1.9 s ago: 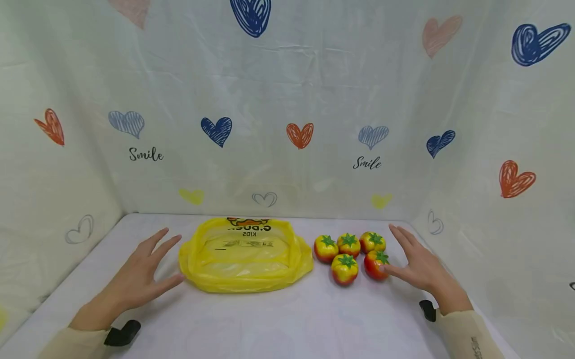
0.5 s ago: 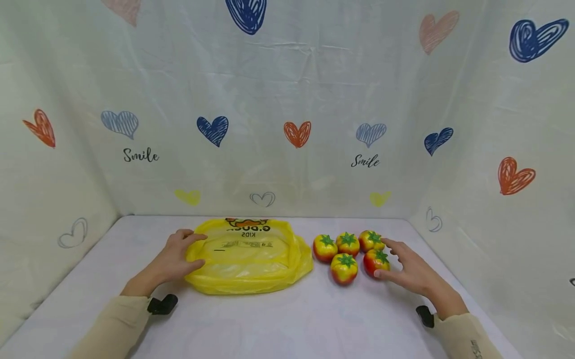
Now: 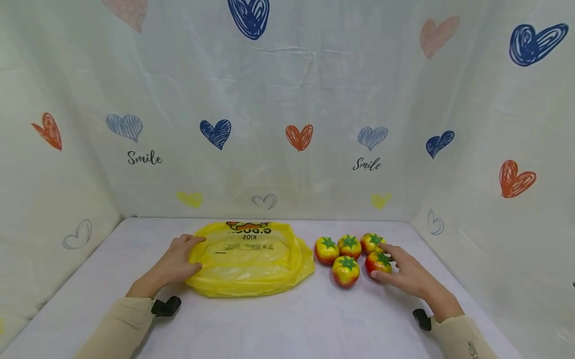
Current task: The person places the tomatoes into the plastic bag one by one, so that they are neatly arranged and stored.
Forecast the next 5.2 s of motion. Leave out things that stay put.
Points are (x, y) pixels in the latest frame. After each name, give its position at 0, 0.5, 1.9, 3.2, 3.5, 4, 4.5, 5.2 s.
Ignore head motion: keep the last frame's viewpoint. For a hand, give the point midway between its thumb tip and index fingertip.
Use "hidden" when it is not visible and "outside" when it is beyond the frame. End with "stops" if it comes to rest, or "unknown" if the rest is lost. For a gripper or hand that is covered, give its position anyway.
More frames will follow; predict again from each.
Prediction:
red and yellow tomato: (378, 264) (378, 264) (378, 267) (384, 260) (384, 259) (379, 257) (377, 257) (367, 258)
right hand: (376, 261) (375, 263) (374, 266) (379, 259) (379, 258) (374, 258) (372, 258) (361, 258)

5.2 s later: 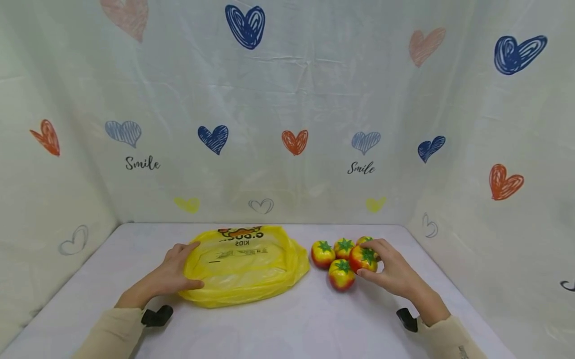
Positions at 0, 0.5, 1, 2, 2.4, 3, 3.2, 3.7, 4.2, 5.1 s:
red and yellow tomato: (363, 260) (342, 255) (317, 252) (263, 249) (248, 247) (226, 245) (221, 248) (217, 253) (214, 252) (212, 252)
right hand: (356, 261) (335, 258) (308, 256) (252, 251) (238, 249) (215, 249) (210, 251) (205, 256) (202, 256) (200, 253)

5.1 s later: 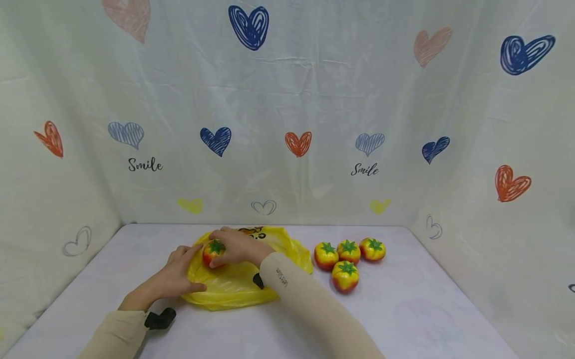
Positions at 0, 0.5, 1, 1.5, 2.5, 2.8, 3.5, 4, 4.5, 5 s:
right hand: (203, 254) (205, 250) (222, 251) (247, 252) (312, 251) (329, 249) (355, 244) (364, 247) stops

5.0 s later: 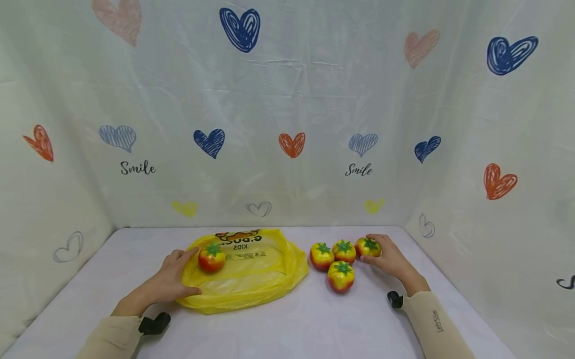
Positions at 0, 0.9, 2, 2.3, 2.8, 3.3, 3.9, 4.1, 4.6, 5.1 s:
red and yellow tomato: (367, 249) (368, 249) (365, 241) (362, 238) (352, 238) (345, 241) (334, 242) (328, 243) (308, 242) (290, 246)
right hand: (362, 249) (364, 249) (363, 242) (358, 240) (347, 241) (340, 243) (329, 245) (324, 245) (303, 245) (285, 250)

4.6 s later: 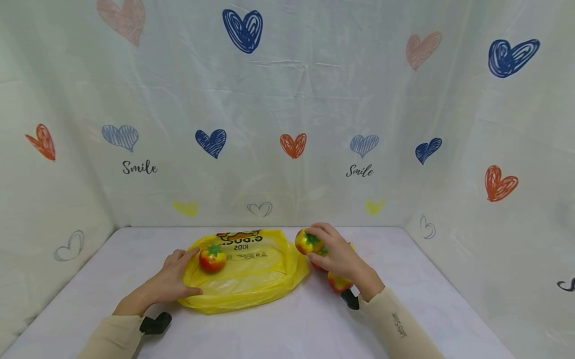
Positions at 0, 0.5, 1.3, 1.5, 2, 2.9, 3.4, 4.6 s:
red and yellow tomato: (309, 242) (291, 246) (268, 249) (265, 247) (258, 244) (245, 244) (238, 250) (240, 252)
right hand: (304, 246) (286, 251) (262, 252) (259, 251) (251, 246) (237, 248) (230, 254) (231, 255)

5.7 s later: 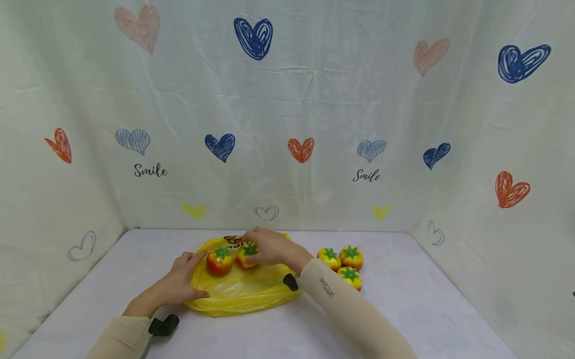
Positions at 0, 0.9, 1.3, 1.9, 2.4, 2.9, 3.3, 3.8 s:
right hand: (239, 254) (261, 262) (274, 267) (305, 268) (327, 269) (336, 276) (339, 283) (339, 287)

